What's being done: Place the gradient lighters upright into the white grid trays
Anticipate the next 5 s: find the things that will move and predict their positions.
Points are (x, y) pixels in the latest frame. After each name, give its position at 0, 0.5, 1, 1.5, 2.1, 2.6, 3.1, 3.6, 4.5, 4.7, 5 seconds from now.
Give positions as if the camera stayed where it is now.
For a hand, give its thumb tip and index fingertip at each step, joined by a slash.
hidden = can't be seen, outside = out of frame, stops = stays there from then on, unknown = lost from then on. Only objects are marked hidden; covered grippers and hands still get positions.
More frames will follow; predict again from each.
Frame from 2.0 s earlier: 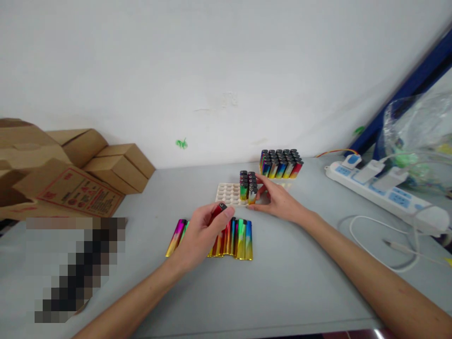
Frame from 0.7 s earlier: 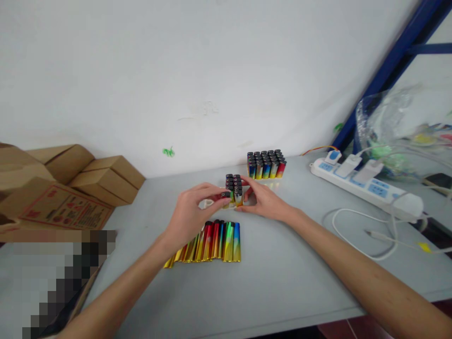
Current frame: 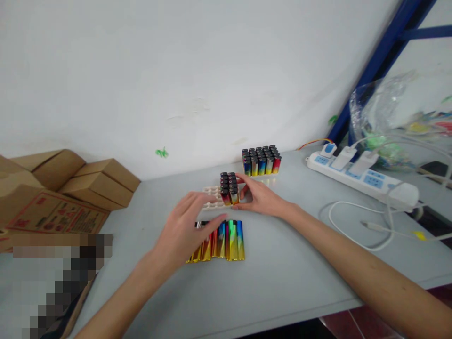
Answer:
green-gold gradient lighter: (232, 240) (232, 240) (216, 216) (201, 224) (202, 227) (201, 206) (216, 183) stops
blue-gold gradient lighter: (241, 240) (241, 240) (241, 240) (241, 240) (241, 240) (241, 240) (241, 240) (241, 240) (241, 240) (222, 222) (213, 221)
left hand: (225, 211)/(219, 196) (238, 260)/(243, 222) (221, 220)/(216, 193) (213, 220)/(205, 235) (211, 221)/(200, 241) (210, 205)/(212, 207) (218, 179)/(216, 178) (223, 181)/(222, 179) (244, 259)/(248, 229) (225, 233)/(235, 220) (222, 225)/(214, 192)

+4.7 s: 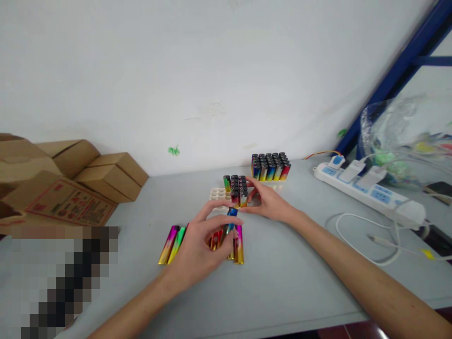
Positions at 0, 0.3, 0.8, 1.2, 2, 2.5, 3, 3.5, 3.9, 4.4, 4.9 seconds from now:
blue-gold gradient lighter: (230, 223) (221, 221) (213, 223) (212, 226) (209, 226) (208, 226) (205, 202) (224, 188) stops
left hand: (234, 234)/(244, 221) (232, 226)/(224, 193) (225, 224)/(216, 235) (227, 224)/(215, 242) (224, 223)/(214, 237) (221, 221)/(211, 237) (213, 201)/(216, 201) (227, 189)/(226, 184) (229, 188)/(223, 181) (225, 201)/(223, 197) (223, 269)/(220, 222)

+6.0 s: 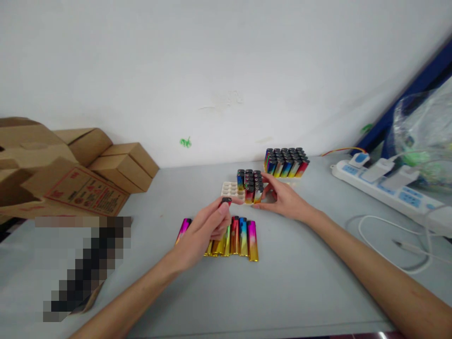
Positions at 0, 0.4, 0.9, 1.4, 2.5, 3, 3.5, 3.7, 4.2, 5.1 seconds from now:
red-gold gradient lighter: (224, 209) (221, 217) (220, 222) (225, 202) (241, 184) stops
magenta-gold gradient lighter: (253, 241) (253, 241) (253, 241) (253, 241) (253, 241) (253, 241) (253, 241) (253, 241) (231, 211) (217, 209)
left hand: (231, 205)/(239, 210) (238, 213)/(229, 221) (232, 217)/(222, 232) (234, 203)/(233, 200) (242, 189)/(240, 178) (236, 199)/(245, 180) (258, 267)/(263, 230) (258, 260)/(266, 231) (241, 213)/(238, 186) (235, 204)/(224, 217)

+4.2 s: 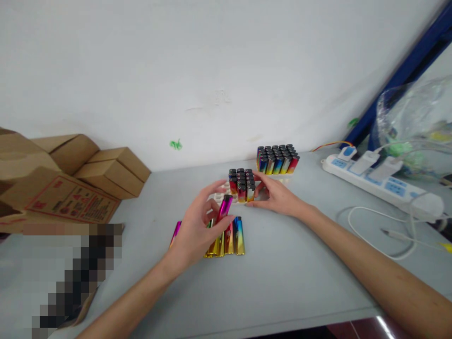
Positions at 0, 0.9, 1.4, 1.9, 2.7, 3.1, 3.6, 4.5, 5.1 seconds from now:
magenta-gold gradient lighter: (223, 211) (209, 210) (207, 218) (209, 214) (232, 186) stops
blue-gold gradient lighter: (239, 235) (239, 235) (239, 235) (239, 235) (239, 235) (239, 235) (239, 235) (223, 206) (207, 218)
left hand: (233, 213)/(229, 186) (225, 204)/(216, 218) (224, 216)/(204, 234) (224, 209)/(209, 228) (235, 188)/(232, 182) (236, 190)/(234, 185) (235, 223)/(235, 204) (230, 211)/(232, 201) (223, 212)/(209, 232)

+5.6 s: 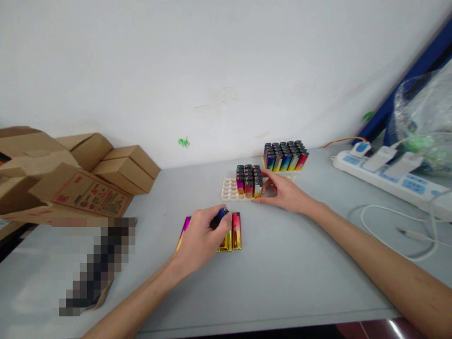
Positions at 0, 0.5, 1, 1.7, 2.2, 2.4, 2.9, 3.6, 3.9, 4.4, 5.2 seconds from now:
blue-gold gradient lighter: (219, 218) (220, 190) (231, 184) (240, 187) (242, 191) stops
red-gold gradient lighter: (237, 231) (237, 231) (237, 231) (237, 231) (237, 231) (237, 231) (237, 231) (227, 204) (217, 208) (211, 211) (215, 194)
left hand: (231, 213)/(220, 231) (229, 190)/(229, 192) (233, 184)/(229, 178) (242, 187)/(237, 181) (240, 193)/(242, 181) (235, 200)/(240, 181) (247, 249)/(241, 211) (237, 207)/(235, 205) (231, 206)/(226, 216) (224, 205)/(211, 225) (221, 193)/(223, 197)

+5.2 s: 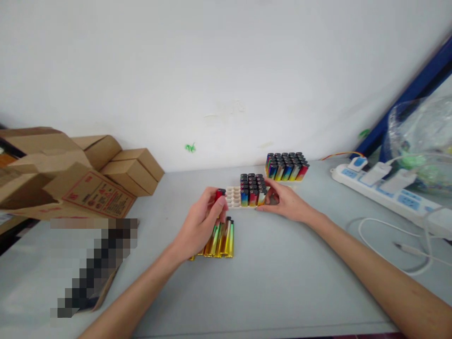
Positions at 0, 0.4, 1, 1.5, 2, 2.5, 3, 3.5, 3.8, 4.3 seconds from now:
red-gold gradient lighter: (220, 200) (234, 181) (235, 182) stops
silver-gold gradient lighter: (225, 237) (225, 237) (225, 237) (225, 237) (225, 237) (226, 210) (224, 211) (219, 218) (219, 216) (229, 193)
left hand: (226, 199)/(227, 203) (238, 179)/(238, 177) (241, 183)/(239, 182) (232, 191)/(229, 177) (232, 257)/(230, 214) (237, 221)/(233, 199) (235, 210)/(226, 224) (232, 213)/(217, 232) (232, 213)/(220, 230) (234, 191)/(234, 191)

